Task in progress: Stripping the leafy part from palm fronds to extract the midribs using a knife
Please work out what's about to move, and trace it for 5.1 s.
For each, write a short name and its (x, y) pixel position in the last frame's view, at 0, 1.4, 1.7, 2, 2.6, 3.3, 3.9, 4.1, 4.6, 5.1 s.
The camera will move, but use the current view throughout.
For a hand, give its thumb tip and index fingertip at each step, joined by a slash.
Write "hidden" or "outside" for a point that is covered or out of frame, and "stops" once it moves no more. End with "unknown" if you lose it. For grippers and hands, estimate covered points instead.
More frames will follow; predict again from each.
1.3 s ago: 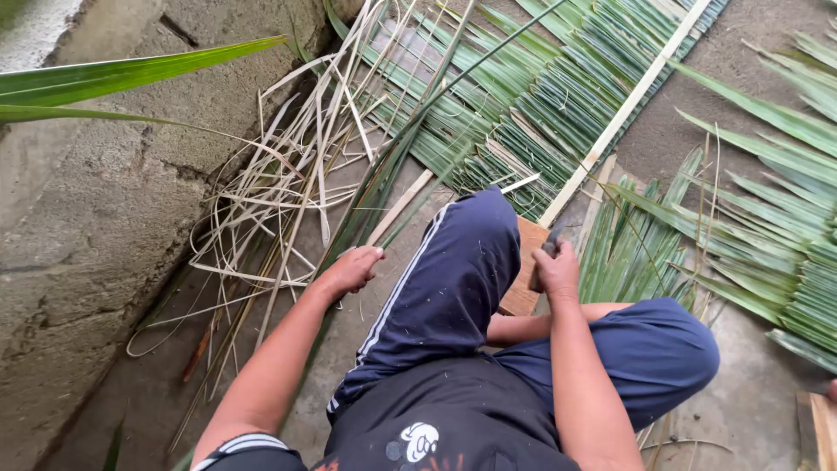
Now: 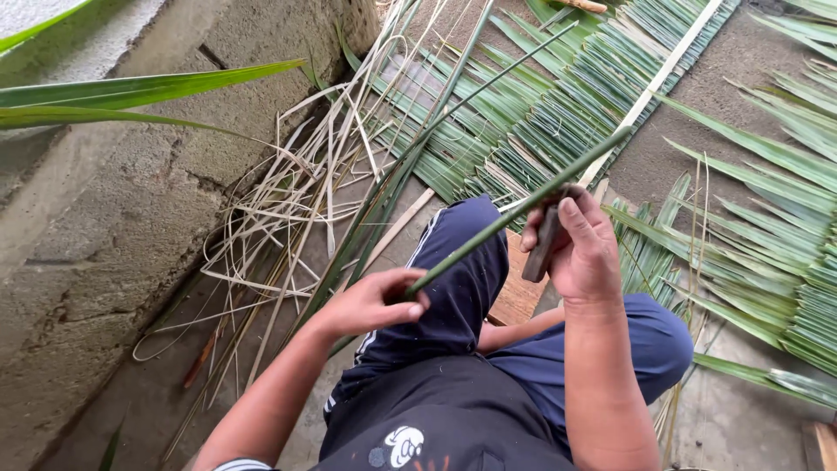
curved knife with a dark wooden handle: (552, 220) (666, 218) (665, 226) (663, 232) (655, 231) (659, 226) (651, 227) (647, 229) (648, 220) (647, 223)
long green palm stalk: (416, 287) (484, 304) (486, 308) (485, 311) (480, 310) (482, 301) (473, 304) (472, 305) (484, 297) (487, 295)
left hand: (422, 313)/(435, 279) (483, 317)/(492, 313) (483, 323)/(490, 317) (484, 324)/(495, 318) (478, 324)/(492, 310) (486, 310)/(493, 292) (492, 317)/(483, 292) (493, 318)/(481, 304) (482, 294)/(491, 298) (490, 300)/(497, 302)
right hand: (568, 201)/(551, 189) (617, 216)/(621, 237) (625, 217)/(627, 243) (626, 219)/(627, 250) (618, 219)/(622, 248) (612, 219)/(625, 236) (610, 219)/(630, 238) (599, 232)/(623, 228) (605, 226)/(616, 231) (595, 225)/(618, 237)

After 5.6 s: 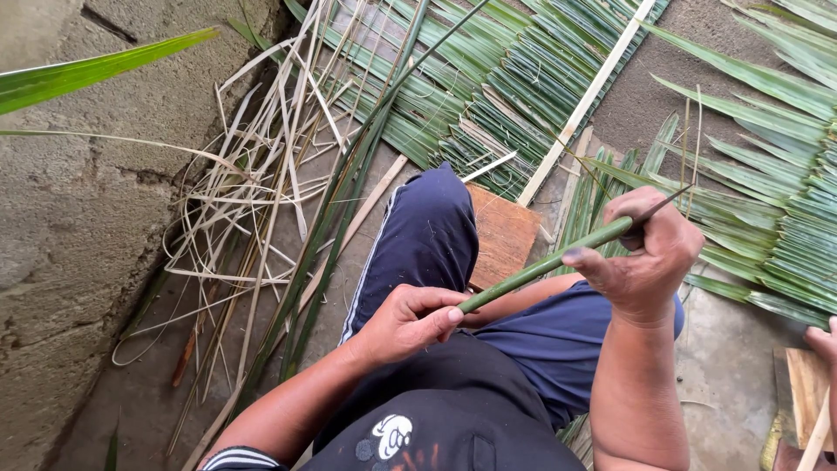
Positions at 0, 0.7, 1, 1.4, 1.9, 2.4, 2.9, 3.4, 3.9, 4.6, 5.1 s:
curved knife with a dark wooden handle: (637, 220) (635, 217) (635, 222) (635, 220) (630, 217) (649, 221) (646, 221) (632, 223) (610, 221) (605, 190) (613, 188)
long green palm stalk: (460, 309) (458, 305) (459, 306) (458, 308) (458, 306) (465, 308) (467, 308) (466, 307) (458, 309) (469, 287) (480, 280)
left hand: (460, 313)/(479, 303) (459, 314)/(476, 300) (460, 315)/(475, 300) (460, 315)/(478, 300) (460, 315)/(476, 300) (472, 318)/(487, 301) (469, 315)/(489, 302) (466, 315)/(485, 298) (459, 317)/(471, 299) (469, 296)/(481, 280) (484, 286)/(494, 274)
right hand: (567, 261)/(615, 222) (563, 251)/(614, 221) (564, 254)/(614, 221) (562, 254)/(616, 224) (558, 254)/(615, 217) (580, 244)/(618, 226) (573, 256)/(624, 223) (575, 236)/(610, 232) (561, 223)/(588, 242) (570, 190)/(594, 222) (584, 204)/(604, 224)

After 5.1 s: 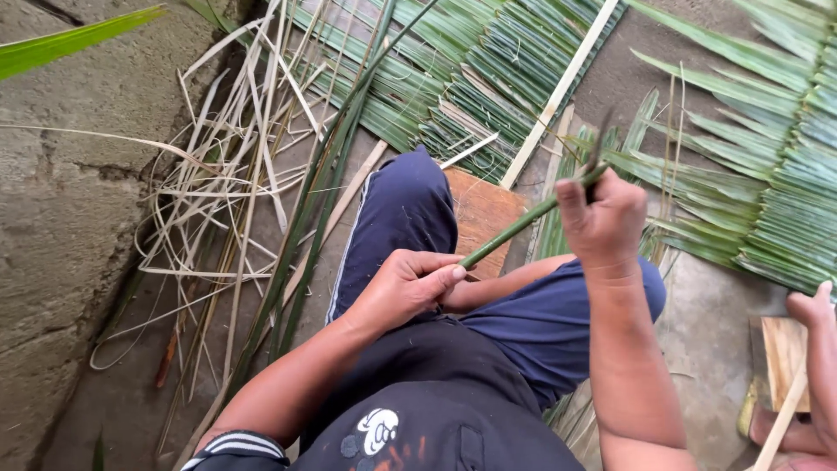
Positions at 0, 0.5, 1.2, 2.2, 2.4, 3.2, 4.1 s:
curved knife with a dark wooden handle: (591, 167) (564, 176) (535, 189) (460, 237) (467, 226) (523, 199) hidden
long green palm stalk: (460, 267) (452, 266) (452, 262) (448, 245) (460, 236) (475, 238) (497, 211)
left hand: (465, 272)/(474, 260) (453, 273)/(466, 261) (446, 282)/(456, 296) (432, 270)/(430, 293) (441, 274)/(438, 298) (402, 296)/(415, 313) (408, 295)/(425, 294)
right hand: (562, 184)/(584, 204) (545, 191)/(555, 218) (546, 194)/(510, 237) (449, 233)/(468, 244) (469, 214)/(468, 265) (518, 186)/(510, 249) (512, 184)/(485, 232)

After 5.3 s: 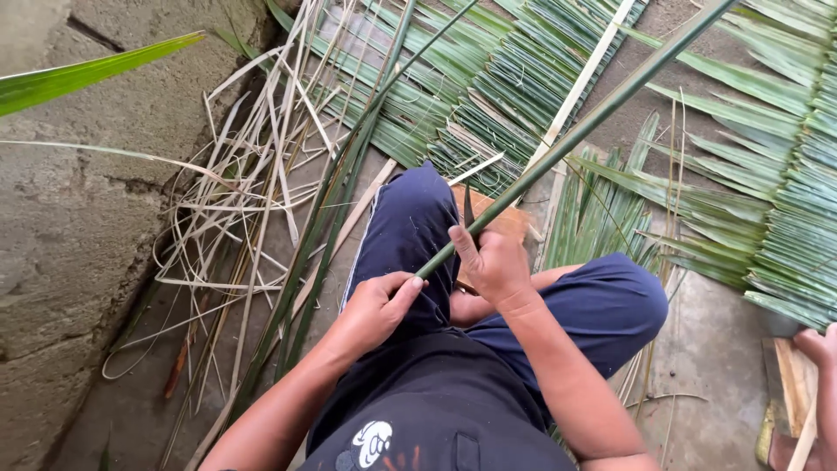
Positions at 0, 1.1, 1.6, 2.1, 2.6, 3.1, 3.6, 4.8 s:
curved knife with a dark wooden handle: (468, 222) (533, 145) (520, 186) (444, 221) (479, 196) (493, 199) (501, 195) (543, 213)
long green palm stalk: (549, 160) (555, 96) (583, 111) (582, 109) (578, 101) (603, 110) (583, 104) (624, 121)
left hand: (421, 278)/(428, 278) (382, 289)/(374, 282) (415, 266)/(405, 258) (423, 260)/(412, 245) (452, 248)/(446, 229) (458, 246)/(456, 223) (471, 249)/(468, 221) (509, 249)/(511, 219)
right hand: (453, 229)/(473, 260) (535, 162)/(509, 153) (514, 202)/(503, 215) (441, 248)/(450, 272) (477, 220)/(468, 214) (484, 225)/(495, 232) (484, 215)/(498, 227) (527, 214)/(533, 239)

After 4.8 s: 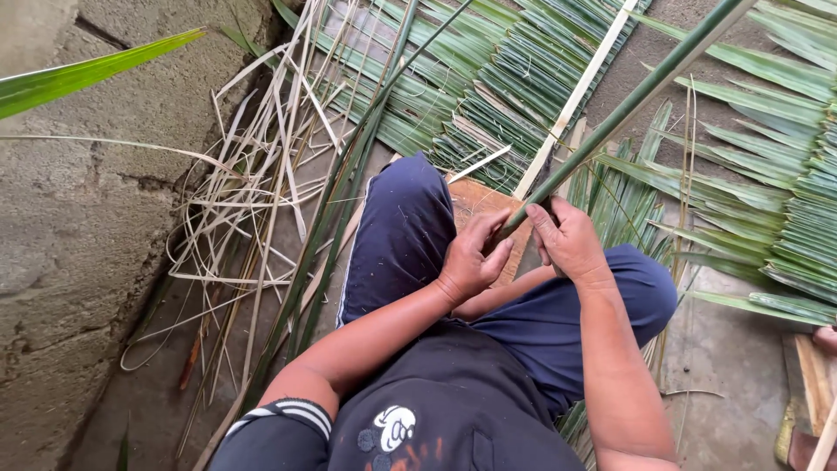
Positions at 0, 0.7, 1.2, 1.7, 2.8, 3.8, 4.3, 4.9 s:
curved knife with a dark wooden handle: (545, 203) (538, 204) (521, 215) hidden hidden hidden (513, 253) (534, 238)
long green palm stalk: (628, 107) (619, 47) (576, 76) (576, 84) (564, 77) (574, 71) (564, 72) (563, 68)
left hand: (512, 239)/(513, 209) (617, 116)/(597, 48) (569, 131)/(572, 100) (551, 159)/(549, 129) (540, 142)/(538, 120) (543, 146)/(542, 119) (537, 140)/(541, 116) (530, 118)/(552, 103)
right hand: (530, 204)/(536, 229) (517, 209)/(533, 216) (504, 231)/(521, 220) (496, 236)/(509, 237) (490, 233)/(504, 235) (476, 262)/(495, 265) (502, 267)/(520, 275) (519, 248)/(531, 262)

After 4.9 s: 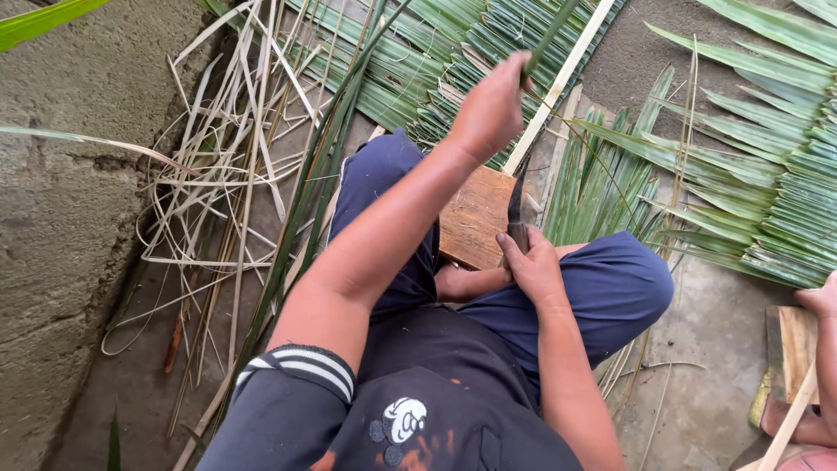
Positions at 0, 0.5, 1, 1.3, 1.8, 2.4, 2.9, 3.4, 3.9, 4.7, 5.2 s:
curved knife with a dark wooden handle: (515, 224) (501, 220) (490, 217) (491, 216) (508, 216) (538, 202) (567, 213) (616, 200) (626, 194) (546, 187) (535, 181)
long green palm stalk: (549, 33) (388, 14) (345, 25) hidden hidden hidden hidden hidden hidden hidden hidden
green palm stalk with a tan end: hidden hidden hidden (378, 31) outside outside (260, 8) (234, 238) (249, 267) (244, 253) (232, 255)
left hand: (512, 92)/(537, 74) (376, 95)/(374, 67) (314, 168)/(313, 141) (340, 131)/(339, 112) outside (458, 37)/(440, 69) (541, 140)/(536, 145) (481, 255)/(490, 247) (545, 219)/(538, 202) (541, 178)/(520, 186) (531, 170)/(510, 177)
right hand: (499, 235)/(513, 249) (486, 233)/(501, 244) (481, 233)/(487, 239) (482, 230)/(488, 238) (486, 229)/(501, 237) (524, 196)/(514, 212) (545, 193)/(551, 207) (581, 182)/(593, 194) (590, 185)/(599, 194) (553, 193)/(549, 209) (540, 183)/(534, 206)

